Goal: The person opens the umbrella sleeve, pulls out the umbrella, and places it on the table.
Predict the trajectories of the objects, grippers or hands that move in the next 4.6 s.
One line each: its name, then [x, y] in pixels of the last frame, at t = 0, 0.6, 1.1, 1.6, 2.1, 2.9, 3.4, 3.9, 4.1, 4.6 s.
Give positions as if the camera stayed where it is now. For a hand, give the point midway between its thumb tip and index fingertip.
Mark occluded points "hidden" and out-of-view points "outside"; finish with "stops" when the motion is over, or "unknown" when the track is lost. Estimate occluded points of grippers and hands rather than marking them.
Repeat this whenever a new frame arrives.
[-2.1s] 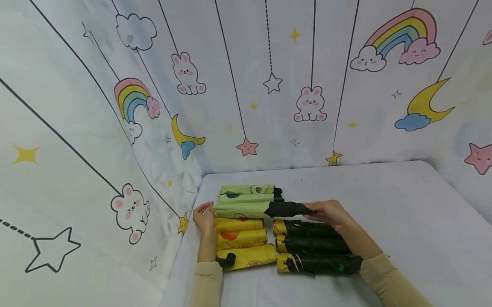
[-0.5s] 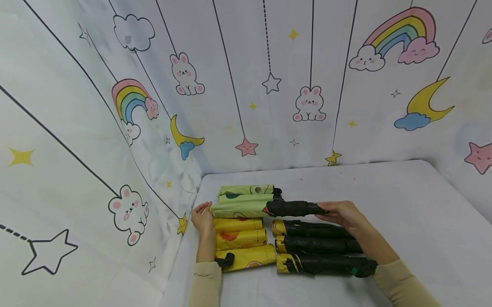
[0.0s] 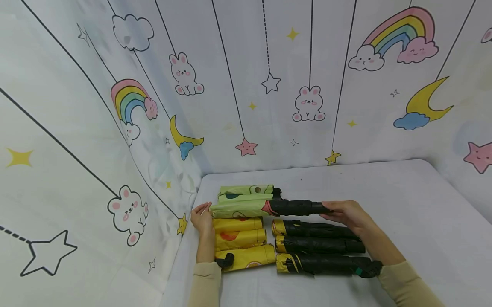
black and pink folded umbrella: [293, 207] [298, 207] [301, 207] [305, 211] [309, 212] [305, 214] stops
left hand: [208, 208] [206, 209] [205, 209] [204, 208] [205, 207] [206, 206] [204, 203] [205, 195] [208, 193] [214, 192]
right hand: [325, 206] [333, 206] [340, 207] [344, 210] [344, 212] [348, 211] [340, 200] [321, 197] [313, 196] [299, 197]

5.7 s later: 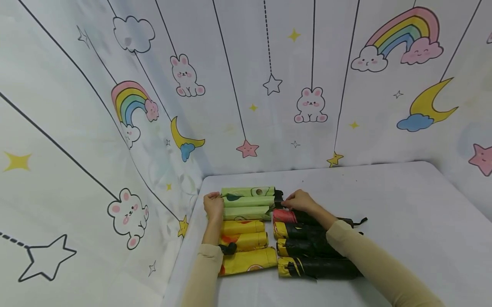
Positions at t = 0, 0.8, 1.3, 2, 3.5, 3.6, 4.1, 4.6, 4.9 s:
right hand: [285, 204] [283, 204] [283, 202] [281, 196] [280, 193] [280, 192] [283, 193] [285, 192] [287, 192]

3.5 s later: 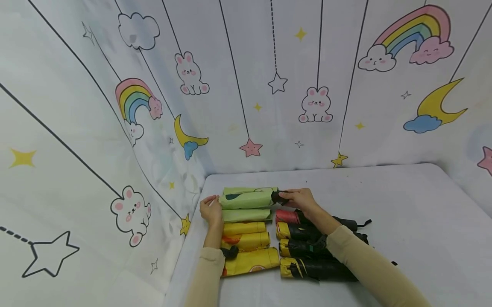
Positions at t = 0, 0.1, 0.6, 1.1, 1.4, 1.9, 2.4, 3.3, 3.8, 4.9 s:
black and yellow folded umbrella: [278, 197] [278, 197] [279, 197] [280, 197] [281, 197] [283, 197] [284, 197] [286, 196] stops
right hand: [283, 193] [283, 193] [286, 193] [288, 192] [290, 192] [295, 192] [298, 192] [302, 192] [304, 192] [311, 192]

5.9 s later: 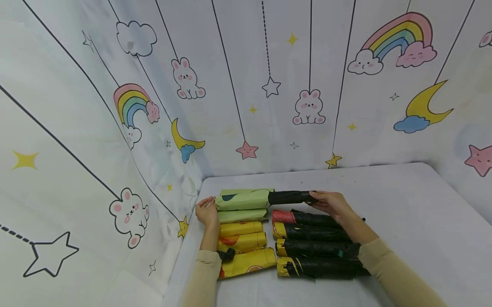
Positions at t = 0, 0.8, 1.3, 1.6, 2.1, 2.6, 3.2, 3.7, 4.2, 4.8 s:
black and yellow folded umbrella: [287, 197] [290, 198] [291, 199] [292, 199] [295, 199] [300, 200] [305, 202] [307, 202] [308, 204] [310, 206]
right hand: [312, 193] [318, 194] [321, 194] [324, 195] [330, 196] [334, 197] [342, 199] [343, 200] stops

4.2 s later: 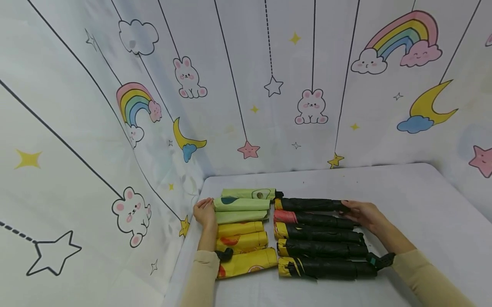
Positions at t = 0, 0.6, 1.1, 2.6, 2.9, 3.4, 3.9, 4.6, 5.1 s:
left hand: [209, 202] [209, 200] [212, 194] [222, 191] [223, 192] [222, 194] stops
right hand: [343, 204] [345, 204] [337, 196] [289, 190] [285, 191] [282, 195] [281, 195] [278, 187] [279, 185]

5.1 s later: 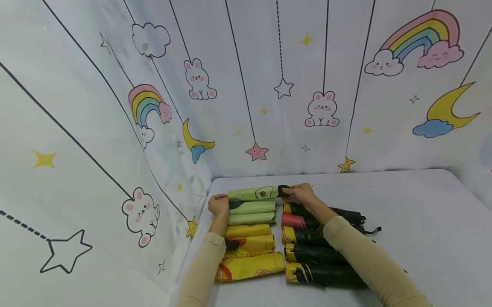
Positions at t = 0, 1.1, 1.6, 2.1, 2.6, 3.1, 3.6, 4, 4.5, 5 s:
right hand: [288, 188] [292, 187] [294, 187] [299, 187] [303, 186] [304, 187] [308, 187] [311, 187] [316, 188] [320, 189]

